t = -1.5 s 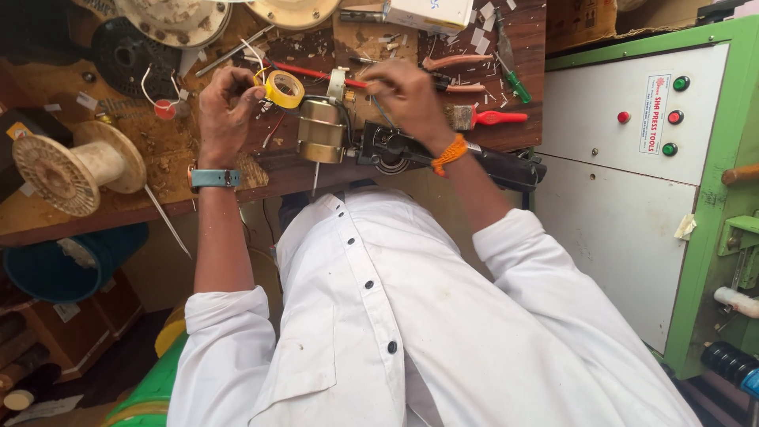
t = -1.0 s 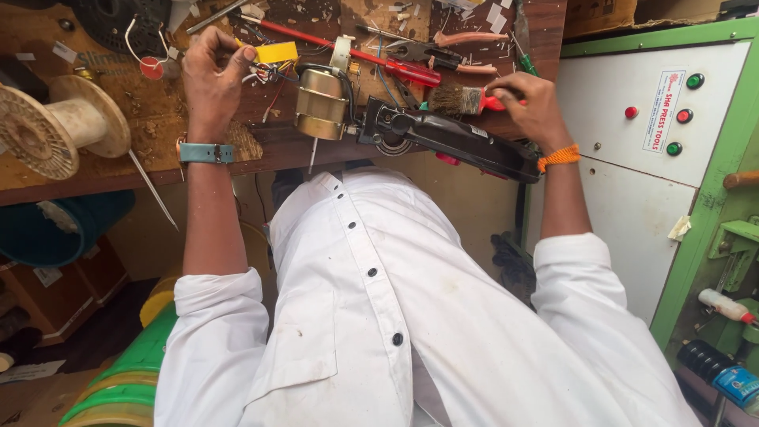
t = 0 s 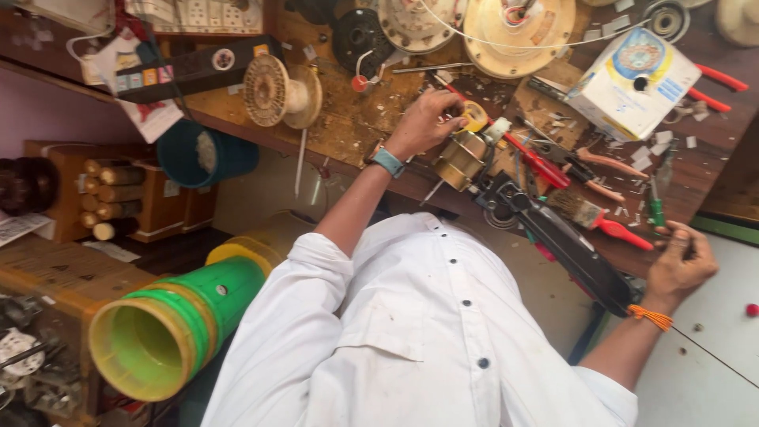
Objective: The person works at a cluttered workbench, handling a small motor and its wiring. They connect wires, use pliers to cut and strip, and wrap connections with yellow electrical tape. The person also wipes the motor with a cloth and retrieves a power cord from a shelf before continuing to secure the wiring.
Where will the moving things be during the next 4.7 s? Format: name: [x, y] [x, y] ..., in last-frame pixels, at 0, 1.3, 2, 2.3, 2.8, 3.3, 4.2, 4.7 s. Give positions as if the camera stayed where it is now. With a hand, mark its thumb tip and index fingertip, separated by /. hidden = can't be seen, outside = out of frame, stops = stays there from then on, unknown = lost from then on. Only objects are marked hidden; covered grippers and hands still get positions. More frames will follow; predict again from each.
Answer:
yellow electrical tape roll: [471, 116] [447, 98] [448, 90] stops
steel scissors: hidden hidden hidden hidden hidden hidden [496, 171] [509, 191]
white and blue cardboard box: [633, 85] [633, 85] [633, 85] [633, 85] [634, 84] [612, 64] [607, 101] [607, 101]
red-capped silver capacitor with wires: hidden [425, 107] [446, 114] stops
left hand: [465, 122]/[459, 108] [439, 73]/[433, 71] [396, 102]/[395, 100] [401, 166]/[399, 165] [352, 206]/[350, 204] [377, 173]/[375, 172] [500, 167]/[511, 161] [510, 170]/[517, 179]
right hand: [682, 227]/[669, 225] [566, 420]/[561, 411] [655, 368]/[647, 358] [719, 260]/[704, 253] [648, 95]/[685, 82] [600, 107]/[612, 89] [517, 199]/[517, 190] [521, 206]/[533, 186]

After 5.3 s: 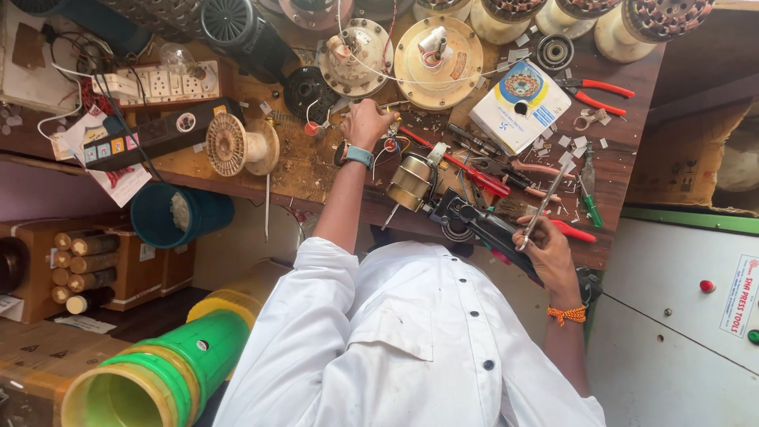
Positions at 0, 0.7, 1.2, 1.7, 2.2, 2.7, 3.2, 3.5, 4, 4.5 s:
yellow electrical tape roll: [393, 123] [422, 146] [419, 141] [424, 143] [429, 142] [436, 136] [449, 126] stops
steel scissors: [540, 211] [506, 179] [465, 142] [454, 136] [462, 135] [472, 135] [512, 160] [514, 174] [518, 175] [513, 190]
left hand: [397, 114]/[380, 113] [420, 138]/[425, 129] [416, 131]/[421, 126] [430, 128]/[434, 122] [433, 129]/[436, 120] [437, 115]/[440, 111] [394, 128]/[388, 98] [402, 125]/[398, 123] [385, 124]/[382, 128] [343, 119]/[361, 122]
right hand: [513, 236]/[519, 222] [512, 220]/[522, 190] [502, 161]/[516, 138] [498, 141]/[494, 113] [510, 139]/[522, 126] [521, 136]/[531, 125] [527, 179]/[536, 159] [518, 204]/[535, 187] [521, 203]/[536, 189] [542, 200]/[539, 192]

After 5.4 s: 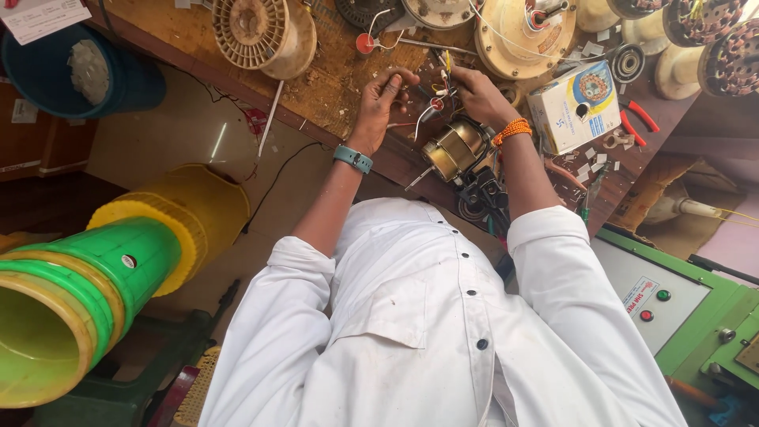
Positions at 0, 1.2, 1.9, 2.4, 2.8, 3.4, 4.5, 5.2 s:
red-capped silver capacitor with wires: [436, 104] [449, 109] [444, 103] [452, 110] [458, 116] hidden [410, 159] hidden
left hand: [401, 73]/[414, 73] [423, 119]/[438, 101] [454, 96]/[459, 94] [492, 107]/[482, 107] [482, 85]/[495, 70] [502, 107]/[502, 70] [420, 109]/[425, 111] [478, 125]/[483, 122]
right hand: [448, 81]/[430, 65] [497, 119]/[495, 122] [512, 111]/[509, 110] [498, 119]/[502, 117] [506, 125]/[508, 123] [489, 120]/[494, 116] [463, 120]/[463, 114] [489, 134]/[493, 125]

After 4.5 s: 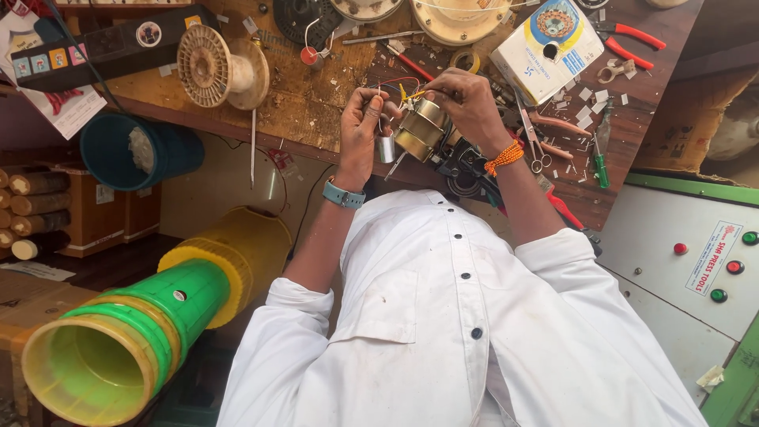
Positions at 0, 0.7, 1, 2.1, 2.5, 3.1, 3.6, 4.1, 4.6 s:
left hand: [377, 97]/[384, 98] [441, 96]/[445, 91] [445, 102]/[447, 95] [455, 116]/[458, 108] [446, 106]/[454, 99] [441, 104]/[453, 96] [452, 99]/[456, 91] [456, 101]/[461, 92] [452, 99]/[455, 96]
right hand: [427, 96]/[426, 90] [455, 102]/[455, 91] [458, 107]/[458, 97] [461, 122]/[469, 112] [456, 114]/[461, 106] [459, 100]/[458, 108] [462, 105]/[464, 95] [464, 106]/[469, 93] [471, 91]/[470, 95]

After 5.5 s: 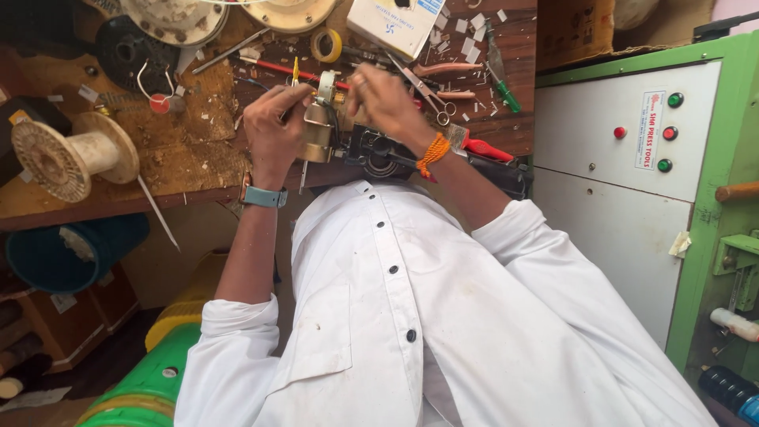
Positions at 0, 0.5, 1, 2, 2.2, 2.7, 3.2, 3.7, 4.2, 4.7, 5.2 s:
yellow electrical tape roll: [326, 45] [326, 45] [326, 45] [363, 48] [365, 78] [354, 90] [340, 105] [345, 97] [328, 92] [339, 52] [305, 64]
red-capped silver capacitor with wires: [305, 102] [279, 98] [278, 102] hidden hidden [268, 126] [269, 128] [269, 130] [271, 109] [273, 86] [270, 122]
left hand: [306, 98]/[309, 84] [265, 85]/[266, 75] [277, 102]/[278, 87] [298, 90]/[296, 78] [317, 85]/[311, 67] [339, 95]/[331, 82] [302, 73]/[299, 65] [329, 96]/[324, 87] [318, 85]/[313, 77] [241, 88]/[234, 33] [289, 62]/[308, 26]
right hand: [358, 77]/[357, 94] [500, 109]/[494, 112] [478, 100]/[472, 99] [390, 32]/[365, 39] [382, 48]/[355, 69] [362, 62]/[349, 85] [349, 78]/[335, 96] [354, 68]/[336, 86] [320, 111]/[332, 99] [325, 80]/[330, 65] [310, 92]/[311, 70]

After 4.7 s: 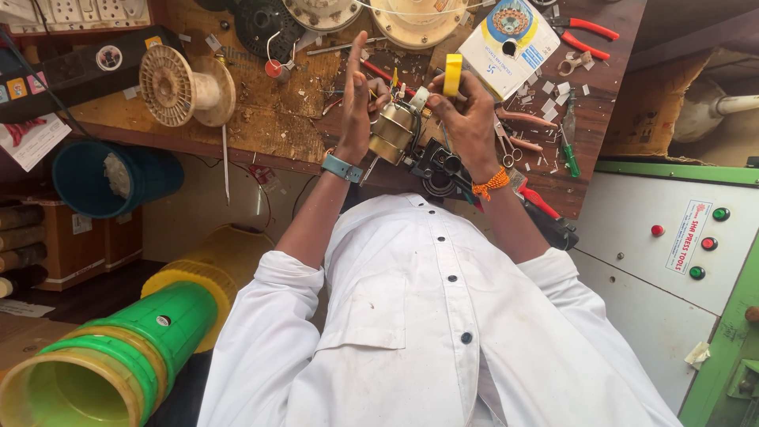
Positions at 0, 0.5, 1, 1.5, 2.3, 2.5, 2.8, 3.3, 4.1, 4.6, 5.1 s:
yellow electrical tape roll: [452, 76] [413, 78] [437, 78] [442, 93] [423, 105] [419, 110] [427, 114] [450, 85] [422, 101] [421, 113] [428, 116]
red-capped silver capacitor with wires: [377, 88] [359, 118] hidden hidden hidden hidden [357, 128] [361, 124] [364, 120] hidden hidden
left hand: [356, 79]/[360, 35] [402, 72]/[420, 49] [423, 99]/[418, 78] [415, 112]/[422, 89] [416, 100]/[415, 91] [410, 103]/[407, 100] [418, 94]/[415, 91] [410, 104]/[419, 89] [421, 112]/[397, 58] [409, 112]/[409, 107] [411, 108]/[415, 93]
right hand: [429, 96]/[436, 85] [406, 103]/[414, 85] [425, 94]/[432, 88] [441, 98]/[432, 100] [421, 124]/[421, 107] [416, 127]/[417, 111] [423, 125]/[426, 115] [448, 94]/[445, 85] [429, 109]/[422, 100] [430, 121]/[422, 110] [427, 140]/[418, 110]

